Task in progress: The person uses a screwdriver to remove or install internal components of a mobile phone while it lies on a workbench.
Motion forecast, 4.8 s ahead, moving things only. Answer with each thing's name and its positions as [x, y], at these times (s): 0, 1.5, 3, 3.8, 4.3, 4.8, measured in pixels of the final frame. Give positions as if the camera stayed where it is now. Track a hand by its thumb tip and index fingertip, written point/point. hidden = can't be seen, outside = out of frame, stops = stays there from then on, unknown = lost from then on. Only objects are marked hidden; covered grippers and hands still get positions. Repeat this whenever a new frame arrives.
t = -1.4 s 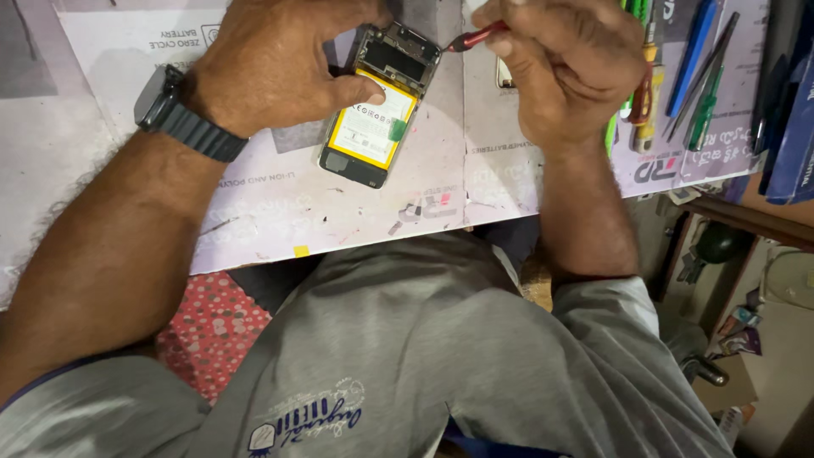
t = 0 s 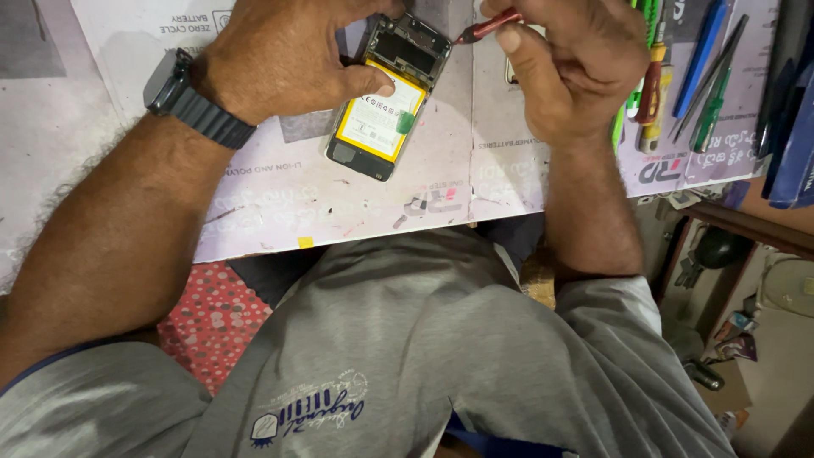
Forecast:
opened phone with yellow battery: [388, 98] [385, 101] [385, 101] [385, 101] [386, 101] [394, 136]
red precision screwdriver: [496, 23] [493, 27] [495, 18] [492, 21] [500, 20] [541, 5]
left hand: [382, 93]/[390, 18] [377, 97]/[385, 26] [381, 94]/[389, 22] [380, 95]/[388, 23] [381, 95]/[389, 25] [424, 35]/[428, 18]
right hand: [499, 24]/outside [480, 33]/[502, 12] [484, 18]/outside [483, 35]/[502, 4] [502, 17]/outside outside/[605, 37]

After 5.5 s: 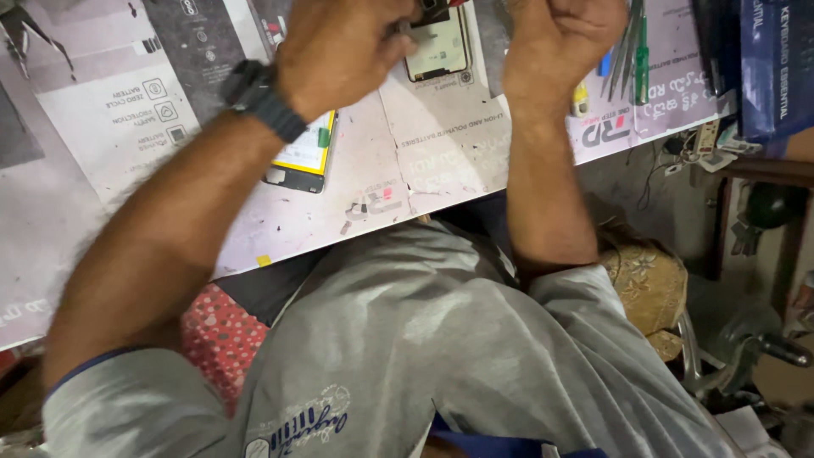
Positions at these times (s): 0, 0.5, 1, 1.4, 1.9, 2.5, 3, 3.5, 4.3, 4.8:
opened phone with yellow battery: [307, 150] [295, 108] [287, 104] [287, 103] [291, 106] [286, 105] [284, 104] [281, 105] [285, 109] [293, 107]
red precision screwdriver: [455, 4] [366, 24] [367, 9] [368, 12] [370, 12] [354, 18] [340, 28] [336, 23] [320, 35] [324, 24]
left hand: [411, 44]/[410, 19] [285, 99]/[276, 21] [287, 111]/[279, 27] [289, 113]/[283, 28] [293, 113]/[288, 29] [285, 115]/[277, 34] [287, 113]/[280, 29] [284, 114]/[277, 33] [290, 116]/[281, 29] [291, 115]/[284, 29]
right hand: outside/[534, 26] [384, 2]/outside [374, 4]/outside [370, 4]/outside [374, 6]/outside [361, 25]/outside [338, 27]/outside [339, 37]/outside [328, 28]/[319, 6] [323, 23]/outside

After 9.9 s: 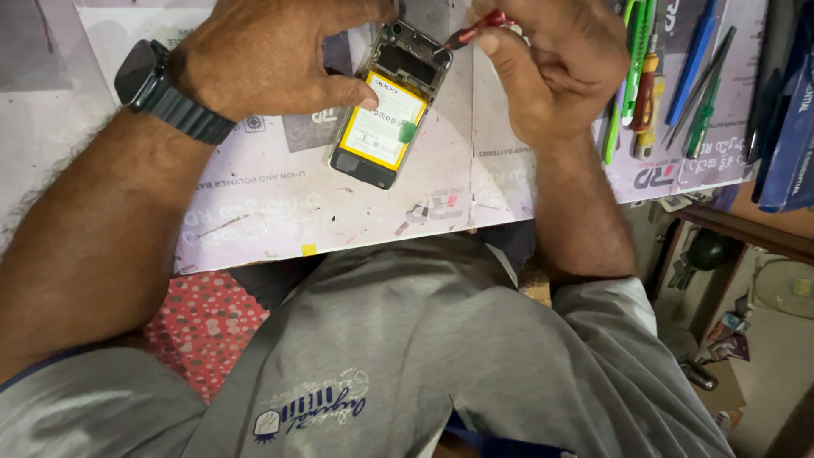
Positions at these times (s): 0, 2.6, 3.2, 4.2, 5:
red precision screwdriver: [481, 27] hidden outside outside [475, 16]
left hand: [369, 106]/[385, 18] [384, 56]/[392, 5] [376, 76]/[392, 11] [371, 86]/outside [362, 86]/outside

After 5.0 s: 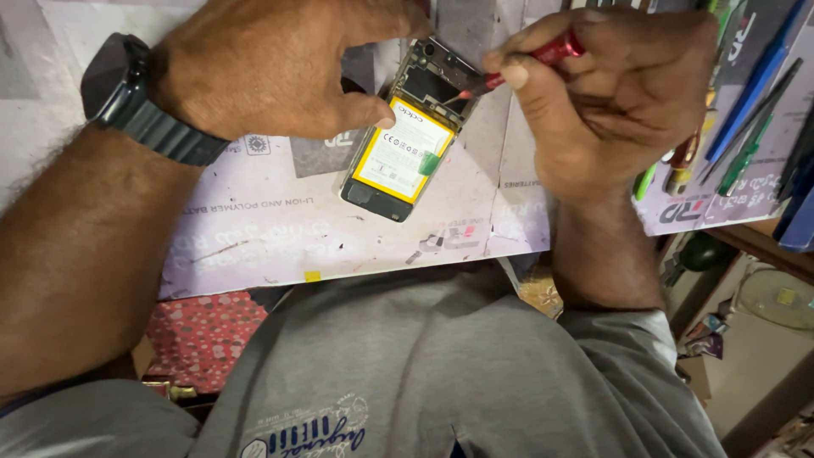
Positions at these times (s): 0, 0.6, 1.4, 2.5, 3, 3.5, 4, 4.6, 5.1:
opened phone with yellow battery: [410, 131] [412, 131] [412, 136] [415, 136] [441, 107] [423, 134] [402, 167] stops
red precision screwdriver: [519, 66] [527, 43] [504, 50] [579, 6] hidden hidden hidden hidden hidden
left hand: [380, 121]/[430, 31] [380, 121]/[422, 36] [379, 134]/[418, 34] [368, 143]/[407, 55] [440, 143]/[397, 56] [451, 203]/[407, 177] [407, 220]/[365, 196] [406, 189]/[361, 156] [415, 172]/[370, 127]
right hand: [521, 57]/[605, 19] [528, 32]/[624, 6] [518, 32]/[597, 10] outside unknown

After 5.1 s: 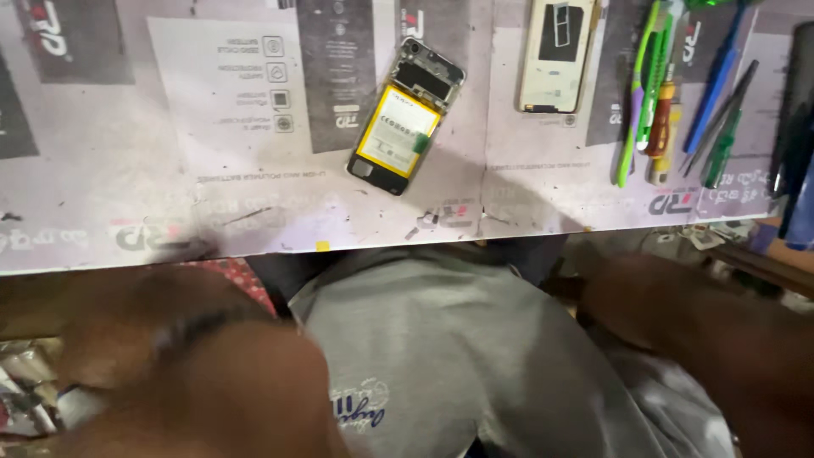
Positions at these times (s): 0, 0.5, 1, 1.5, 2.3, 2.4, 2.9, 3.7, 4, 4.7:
opened phone with yellow battery: [406, 117] [434, 117] [430, 112] [444, 110] [433, 130] [433, 127] [439, 131] [431, 139] [425, 138] [418, 143]
red precision screwdriver: hidden [571, 77] [598, 89] [585, 75] [591, 72] [595, 74] [588, 73] [575, 67] [579, 84] [553, 76]
left hand: [421, 125]/[383, 85] [437, 140]/[393, 72] [439, 159]/[391, 80] [451, 162]/[409, 72] [426, 129]/[421, 82] [425, 121]/[422, 95] [429, 127]/[433, 96] [419, 138]/[440, 95] [417, 136]/[438, 96] [414, 114]/[424, 109]
right hand: [603, 120]/[592, 96] [579, 84]/[567, 57] [625, 90]/[663, 53] [604, 78]/[656, 41] [610, 82]/[665, 30] [611, 81]/[666, 34] [590, 83]/[657, 28] [576, 67]/[636, 20] [578, 79]/[651, 32] [554, 76]/[643, 33]

